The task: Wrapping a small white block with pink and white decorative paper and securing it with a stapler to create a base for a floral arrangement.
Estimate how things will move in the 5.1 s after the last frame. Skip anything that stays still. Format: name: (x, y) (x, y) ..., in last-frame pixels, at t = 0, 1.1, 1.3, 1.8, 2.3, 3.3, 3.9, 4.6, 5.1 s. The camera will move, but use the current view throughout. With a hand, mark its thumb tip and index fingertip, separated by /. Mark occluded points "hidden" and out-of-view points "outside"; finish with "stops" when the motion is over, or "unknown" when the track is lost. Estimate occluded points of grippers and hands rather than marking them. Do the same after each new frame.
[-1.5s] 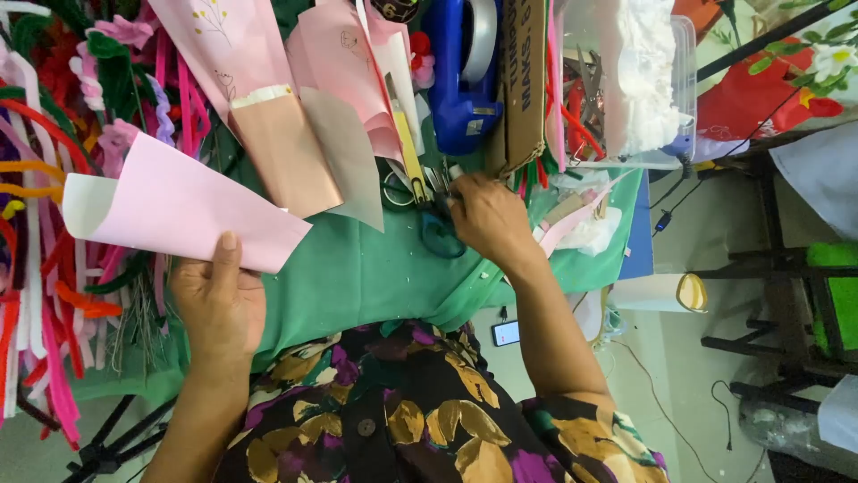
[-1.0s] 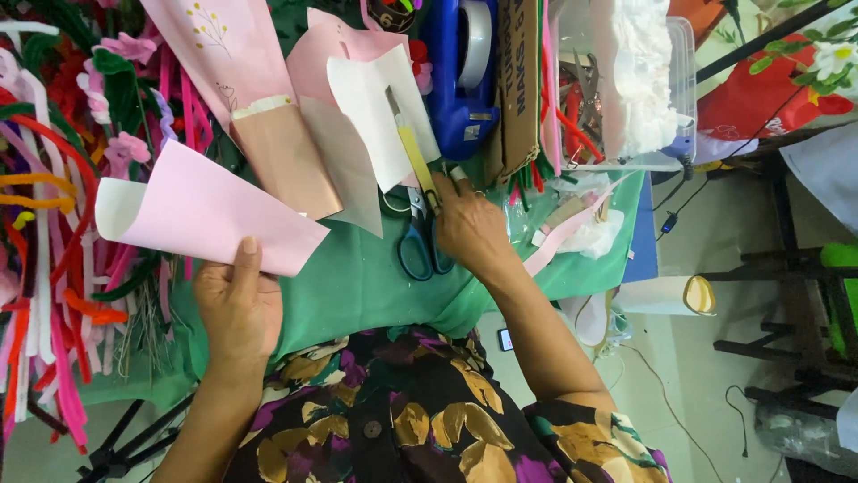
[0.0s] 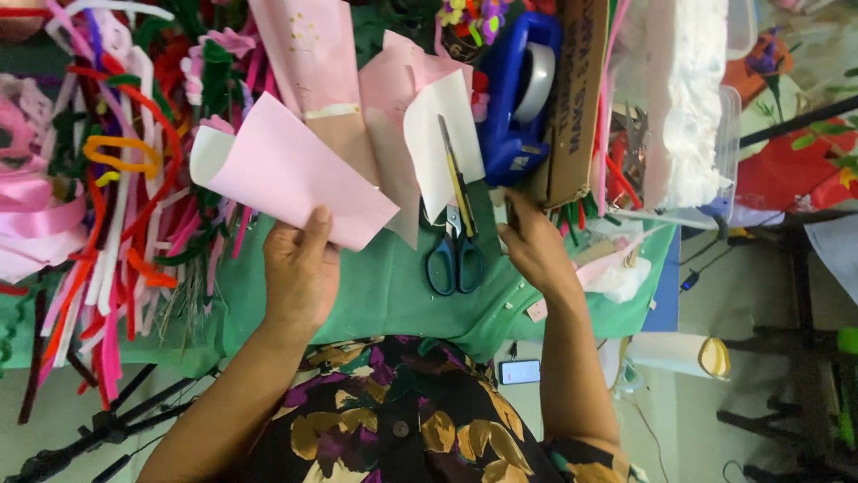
folded pink paper sheet: (292, 172) (328, 251) (334, 248) (336, 246) (346, 268) (337, 238) (321, 188) (332, 151) (336, 150)
small pink and white paper sheet: (394, 174) (394, 174) (394, 174) (394, 174) (394, 174) (394, 174) (394, 174) (418, 172) (452, 152)
small metal stapler: (501, 209) (426, 251) (419, 262) (411, 262) (410, 259) (397, 266) (457, 227) (448, 202) (538, 165)
left hand: (321, 204)/(323, 179) (349, 257)/(350, 231) (364, 245)/(373, 225) (358, 254)/(359, 225) (372, 256)/(383, 233) (376, 272)/(365, 234) (321, 216)/(325, 230) (337, 184)/(316, 135) (358, 186)/(310, 126)
right hand: (501, 232)/(501, 194) (432, 270)/(416, 217) (420, 275)/(401, 231) (403, 275)/(403, 248) (401, 267)/(416, 261) (390, 270)/(414, 277) (450, 252)/(452, 213) (427, 211)/(434, 159) (504, 171)/(507, 123)

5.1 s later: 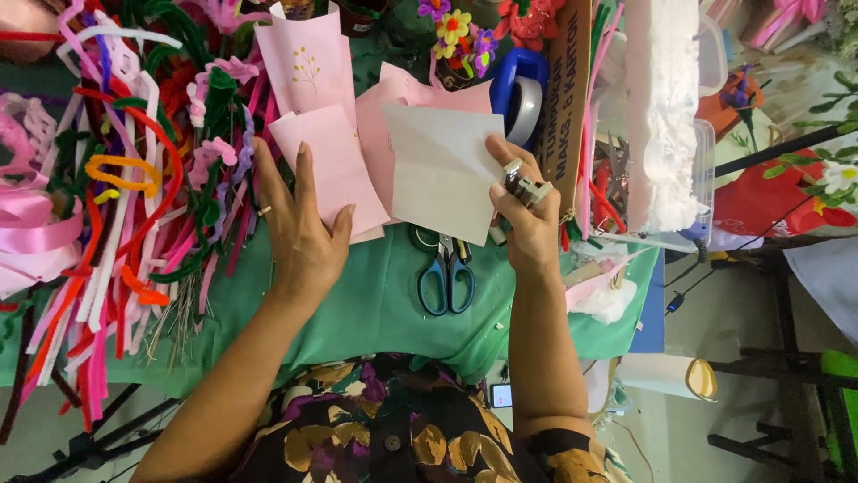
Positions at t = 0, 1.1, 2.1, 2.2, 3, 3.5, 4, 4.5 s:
folded pink paper sheet: (330, 168) (305, 163) stops
small pink and white paper sheet: (442, 170) (391, 115) (360, 233) (366, 234) (405, 229) (329, 227) (348, 235) (369, 245)
small metal stapler: (524, 184) (541, 166) (457, 269) (451, 271) (439, 289) (390, 327) (427, 278) (452, 271)
left hand: (351, 202)/(305, 145) (332, 138)/(308, 122) (287, 256)/(316, 249) (293, 257)/(324, 248) (390, 309)/(357, 239) (346, 276)/(353, 244) (359, 254)/(367, 275) (372, 264)/(358, 267)
right hand: (493, 189)/(495, 143) (516, 147)/(551, 101) (426, 276)/(406, 245) (419, 281)/(400, 248) (409, 289)/(412, 242) (355, 325)/(337, 282) (396, 274)/(396, 239) (416, 272)/(410, 242)

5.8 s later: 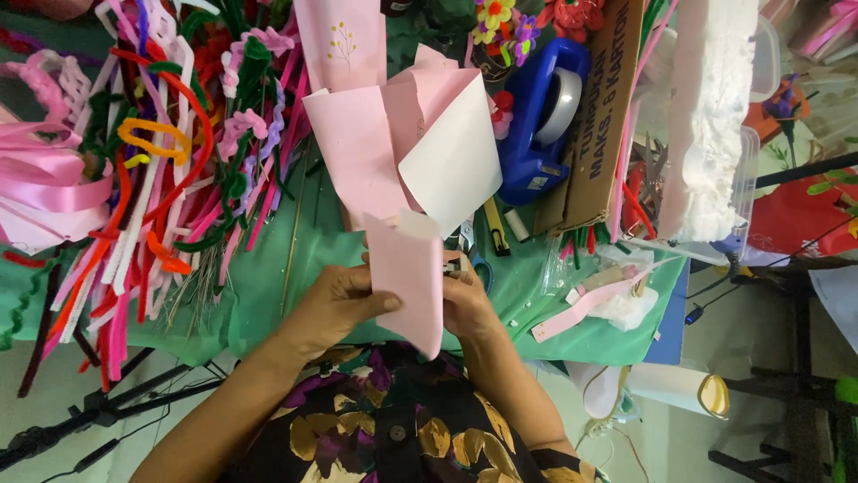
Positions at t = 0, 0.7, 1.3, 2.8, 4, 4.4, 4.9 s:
folded pink paper sheet: (354, 150) (354, 150) (348, 152) (343, 161) (331, 172) (343, 164) (343, 153)
small pink and white paper sheet: (406, 279) (411, 261) (469, 234) (411, 196) (417, 205) (417, 221) (405, 212)
small metal stapler: (452, 267) (473, 253) (516, 249) (456, 209) (497, 198) (483, 204) (454, 205)
left hand: (405, 297)/(408, 299) (387, 252)/(367, 297) (350, 177)/(321, 152) (375, 198)/(353, 183) (368, 201)/(370, 184) (376, 195)/(378, 186) (380, 177)/(377, 179)
right hand: (425, 279)/(406, 267) (447, 260)/(440, 230) (500, 244)/(505, 232) (437, 208)/(427, 185) (466, 194)/(470, 181) (454, 208)/(449, 195) (425, 204)/(430, 205)

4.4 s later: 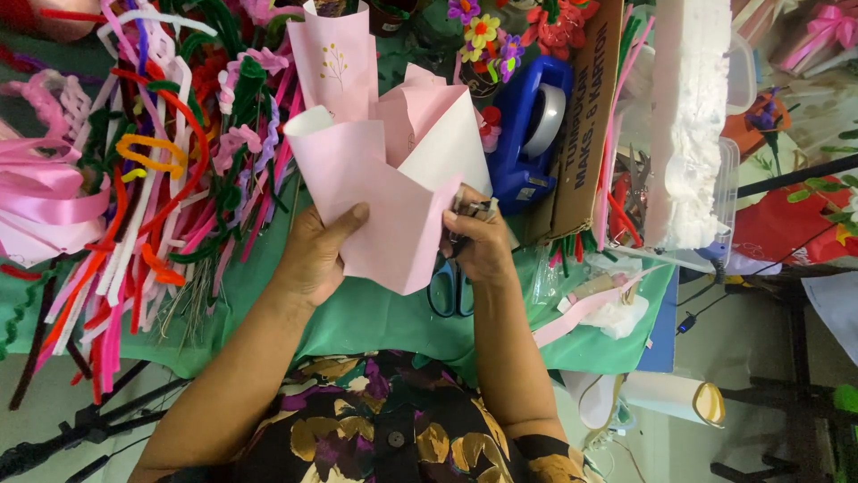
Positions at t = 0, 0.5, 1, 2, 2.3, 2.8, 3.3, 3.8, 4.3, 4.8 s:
folded pink paper sheet: (335, 174) (334, 164) (353, 174) stops
small pink and white paper sheet: (409, 231) (397, 222) (382, 234) (418, 194) (420, 194) (425, 241) (404, 248) (411, 246) (423, 250) (411, 240)
small metal stapler: (473, 215) (445, 216) (409, 225) (449, 183) (449, 179) (461, 208) (447, 241) (459, 241) (470, 241) (500, 266)
left hand: (369, 205)/(370, 197) (372, 187)/(369, 190) (384, 207)/(391, 209) (356, 195)/(294, 145) (369, 179)/(304, 134) (413, 267)/(393, 233) (395, 268)/(410, 246) (409, 263)/(415, 260) (428, 282)/(423, 286) (409, 267)/(410, 262)
right hand: (446, 218)/(441, 206) (416, 214)/(421, 215) (384, 228)/(380, 201) (431, 169)/(427, 168) (435, 169)/(424, 158) (433, 215)/(418, 200) (423, 232)/(418, 210) (437, 231)/(441, 233) (449, 236)/(453, 234) (472, 251)/(471, 241)

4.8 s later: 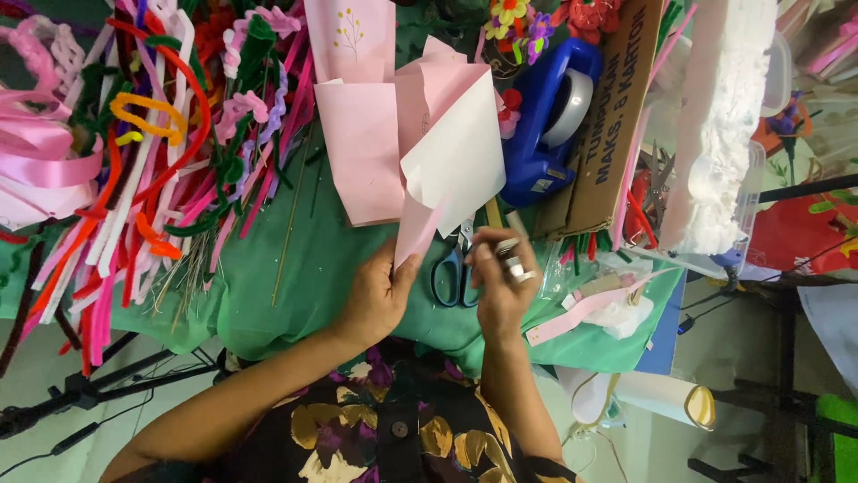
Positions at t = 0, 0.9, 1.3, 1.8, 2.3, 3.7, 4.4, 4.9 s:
folded pink paper sheet: (362, 150) (362, 150) (362, 150) (356, 141) (347, 140) stops
small pink and white paper sheet: (418, 228) (433, 223) (446, 217) (471, 185) (450, 173) (400, 228) (423, 252) (423, 265)
small metal stapler: (511, 262) (471, 305) (421, 314) (472, 262) (463, 236) (464, 244) (478, 281) (457, 283)
left hand: (415, 257)/(416, 250) (423, 266)/(419, 215) (416, 273)/(415, 213) (355, 209)/(339, 165) (355, 201)/(326, 139) (392, 251)/(400, 212) (408, 262)/(397, 187) (407, 238)/(419, 212)
right hand: (482, 244)/(482, 233) (439, 288)/(448, 251) (398, 305)/(403, 255) (447, 249)/(460, 209) (437, 220)/(446, 188) (431, 238)/(432, 213) (452, 277)/(447, 267) (437, 279)/(430, 276)

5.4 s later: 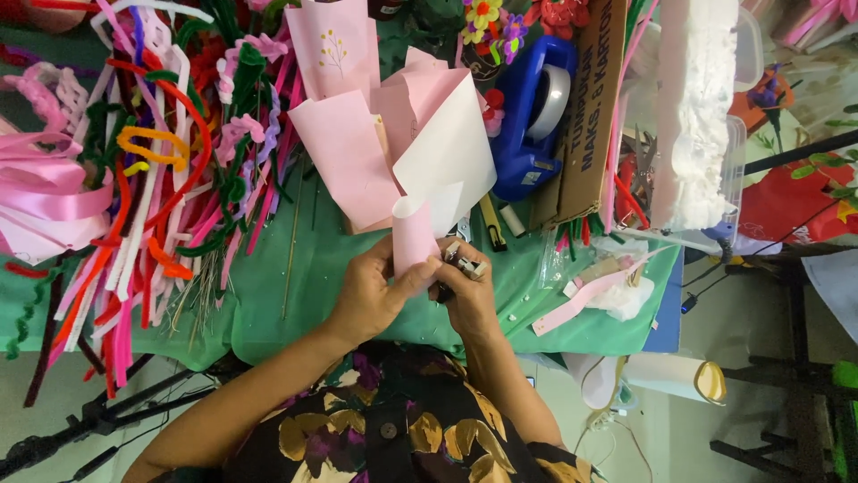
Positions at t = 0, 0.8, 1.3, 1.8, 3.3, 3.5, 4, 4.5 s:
small pink and white paper sheet: (417, 231) (398, 202) (411, 191) (428, 213) (434, 282) (434, 275) (418, 276) (428, 280)
small metal stapler: (460, 266) (434, 291) (441, 285) (487, 260) (496, 247) (499, 236) (494, 254) (514, 243)
left hand: (445, 266)/(432, 255) (395, 212)/(393, 250) (432, 239)/(447, 205) (430, 227)/(412, 193) (439, 286)/(430, 275) (437, 284)/(429, 274) (416, 278)/(419, 259) (418, 289)/(413, 310)
right hand: (427, 258)/(433, 259) (414, 267)/(416, 244) (432, 256)/(426, 236) (457, 255)/(462, 238) (480, 257)/(463, 247) (486, 242)/(454, 211) (463, 257)/(460, 244) (477, 240)/(486, 248)

